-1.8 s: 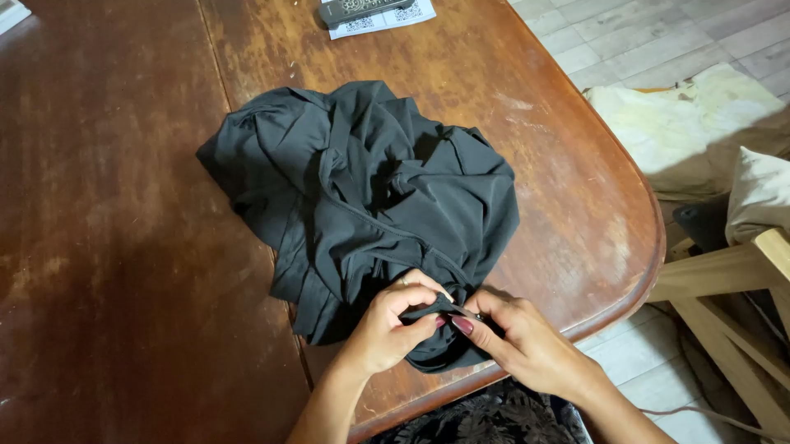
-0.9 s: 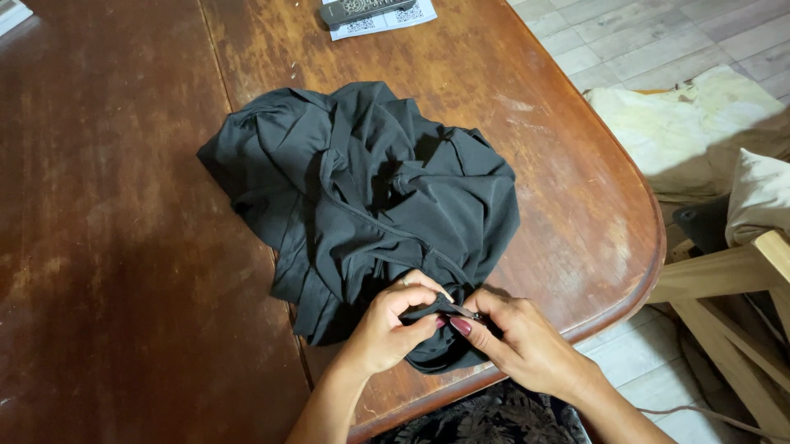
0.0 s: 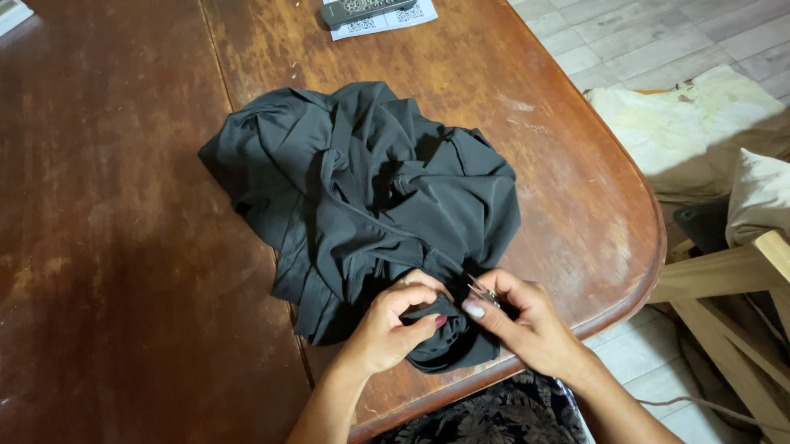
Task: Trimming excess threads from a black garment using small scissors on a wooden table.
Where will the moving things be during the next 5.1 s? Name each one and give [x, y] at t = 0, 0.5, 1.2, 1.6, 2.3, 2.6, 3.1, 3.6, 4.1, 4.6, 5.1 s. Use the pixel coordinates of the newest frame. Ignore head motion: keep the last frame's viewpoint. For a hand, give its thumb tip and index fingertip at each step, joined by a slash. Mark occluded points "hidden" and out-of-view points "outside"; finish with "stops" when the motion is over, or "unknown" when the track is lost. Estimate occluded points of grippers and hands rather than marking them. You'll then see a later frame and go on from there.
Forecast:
small thread scissors: [490, 296] [491, 302] [486, 303] [483, 314] [482, 305] [483, 297] [486, 312] [485, 302] [494, 312] [491, 311] [490, 300]
left hand: [443, 317]/[445, 311] [448, 319]/[451, 314] [449, 312]/[450, 316] [450, 319]/[451, 325] [450, 320]/[436, 332] [451, 319]/[427, 332] [447, 322]/[440, 328] [452, 323]/[432, 332] [450, 322]/[440, 333] [453, 323]/[445, 334] [450, 323]/[452, 325]
right hand: [468, 306]/[473, 309] [465, 307]/[452, 297] [463, 308]/[456, 312] [457, 321]/[451, 311] [463, 313]/[464, 324] [464, 305]/[467, 321] [453, 341]/[475, 332] [456, 298]/[475, 317] [471, 314]/[452, 305] [463, 315]/[455, 311] [466, 313]/[462, 320]

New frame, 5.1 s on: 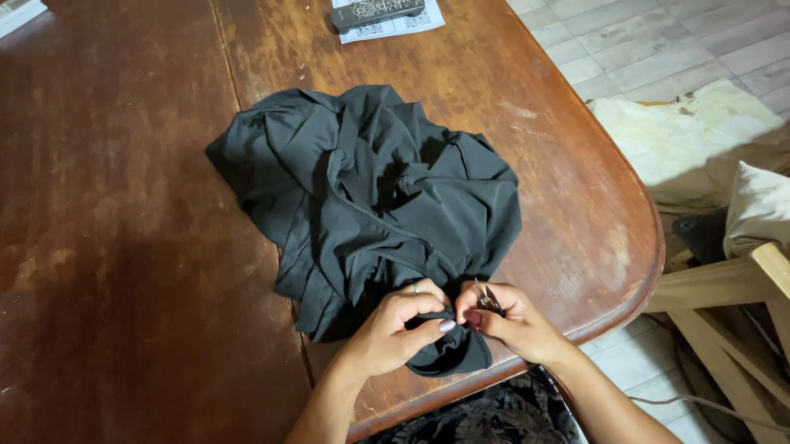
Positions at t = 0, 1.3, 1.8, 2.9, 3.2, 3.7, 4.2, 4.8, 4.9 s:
small thread scissors: [489, 302] [518, 296] [500, 310] [535, 333] [495, 368] [494, 375] [478, 366] [440, 370] [439, 368]
left hand: [450, 323]/[451, 325] [452, 315]/[452, 319] [456, 318]/[454, 319] [414, 323]/[427, 324] [404, 330]/[412, 328] [426, 320]/[428, 322] [405, 324]/[417, 315] [400, 337]/[414, 323] [399, 338]/[415, 323]
right hand: [465, 314]/[462, 321] [483, 302]/[474, 300] [464, 314]/[459, 306] [543, 318]/[493, 334] [496, 339]/[453, 371] [493, 346]/[460, 387] [477, 343]/[441, 372] [441, 348]/[424, 379] [437, 345]/[424, 375]

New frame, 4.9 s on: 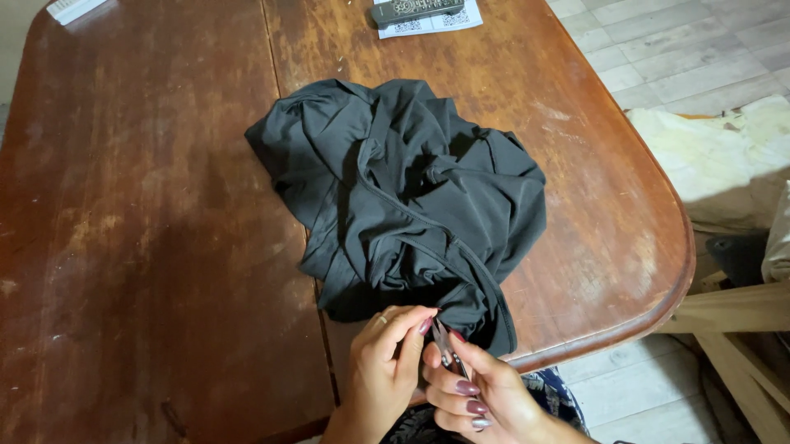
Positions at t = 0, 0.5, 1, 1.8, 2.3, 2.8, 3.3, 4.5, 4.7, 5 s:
small thread scissors: [453, 356] [451, 357] [453, 357] [531, 335] [476, 298] [490, 307] [496, 292] [494, 288] [498, 285] [500, 276]
left hand: [417, 322]/[433, 309] [418, 325]/[432, 313] [418, 325]/[433, 315] [261, 293]/[271, 272] [441, 340]/[429, 332] [463, 341]/[463, 345] [452, 336]/[447, 339] [455, 346]/[444, 343] [461, 350]/[449, 338] [468, 355]/[445, 348]
right hand: [452, 334]/[437, 361] [452, 337]/[440, 364] [452, 336]/[442, 362] [515, 338]/[506, 340] [458, 326]/[436, 299] [469, 330]/[463, 333] [466, 301]/[468, 299] [463, 302]/[466, 305] [467, 301]/[468, 303] [466, 300]/[474, 296]

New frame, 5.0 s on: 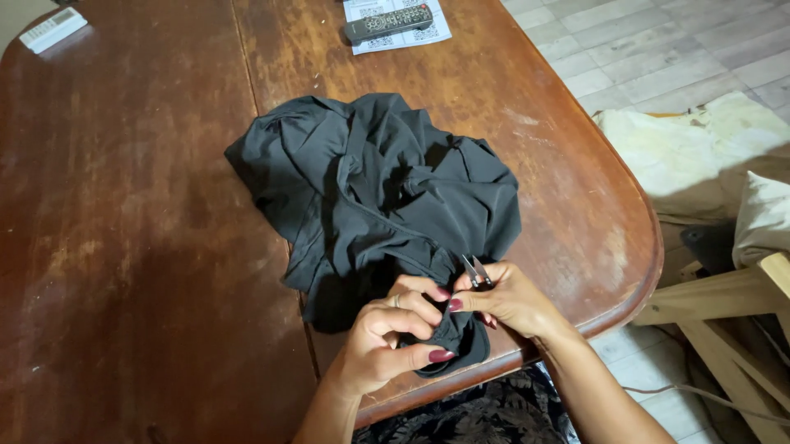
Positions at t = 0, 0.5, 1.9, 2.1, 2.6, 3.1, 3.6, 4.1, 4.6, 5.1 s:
small thread scissors: [479, 277] [515, 279] [479, 345] [479, 345] [479, 346] [478, 345] stops
left hand: [448, 355]/[427, 350] [454, 330]/[445, 332] [451, 337]/[449, 334] stops
right hand: [448, 303]/[456, 299] [476, 298]/[479, 279] [469, 349]/[461, 355] [469, 350]/[464, 359] [469, 350]/[461, 357] [466, 346]/[466, 364] [467, 345]/[467, 355] [464, 339]/[481, 367] [463, 338]/[474, 361] [461, 340]/[471, 353]

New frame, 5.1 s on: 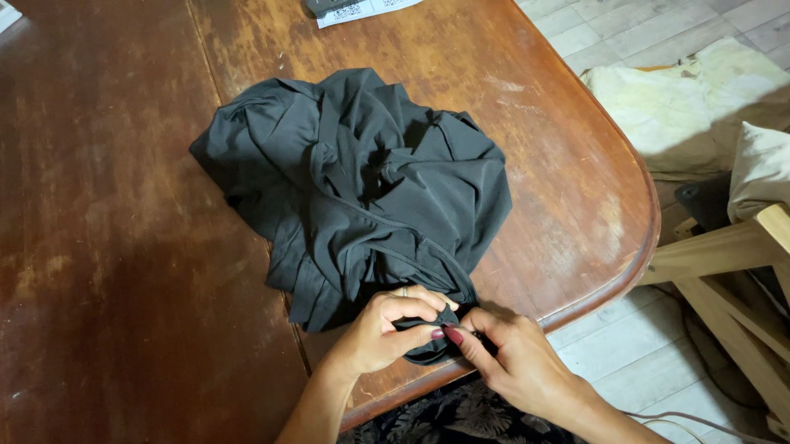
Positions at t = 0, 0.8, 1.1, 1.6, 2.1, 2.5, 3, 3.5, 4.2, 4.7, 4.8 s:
small thread scissors: [469, 331] [468, 330] [469, 331] [470, 330] [472, 338] [491, 346] [491, 348] [478, 344] [471, 345] [500, 324] [496, 300]
right hand: [451, 333]/[463, 345] [452, 333]/[467, 351] [451, 334]/[464, 341] [451, 334]/[463, 343] [453, 345]/[462, 357] [476, 318]/[465, 351] [474, 319]/[465, 353] [462, 319]/[454, 357] [455, 320]/[449, 356] [492, 289]/[470, 313] [499, 279]/[464, 283]

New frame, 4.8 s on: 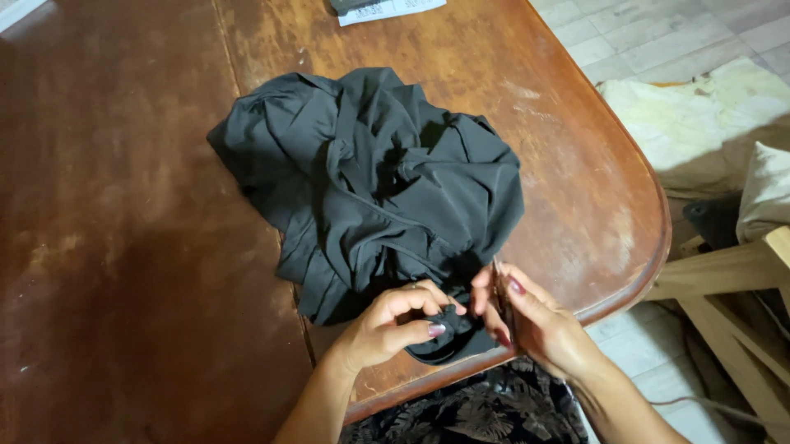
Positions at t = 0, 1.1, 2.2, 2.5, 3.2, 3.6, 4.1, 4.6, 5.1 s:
small thread scissors: [504, 302] [479, 285] [499, 279] [497, 276] [497, 276] [524, 321] [497, 369] [496, 366] [494, 359]
left hand: [443, 328]/[438, 331] [432, 332]/[437, 323] [449, 316]/[452, 317] [444, 319]/[433, 322] [446, 317]/[434, 323] [448, 326]/[442, 336] [446, 332]/[439, 337] [445, 333]/[443, 337] [448, 331]/[445, 337]
right hand: [508, 281]/[472, 284] [449, 304]/[463, 314] [467, 292]/[472, 298] [466, 291]/[469, 299] [457, 301]/[471, 290] [530, 315]/[494, 323] [488, 340]/[468, 369] [485, 334]/[468, 365] [481, 330]/[471, 356]

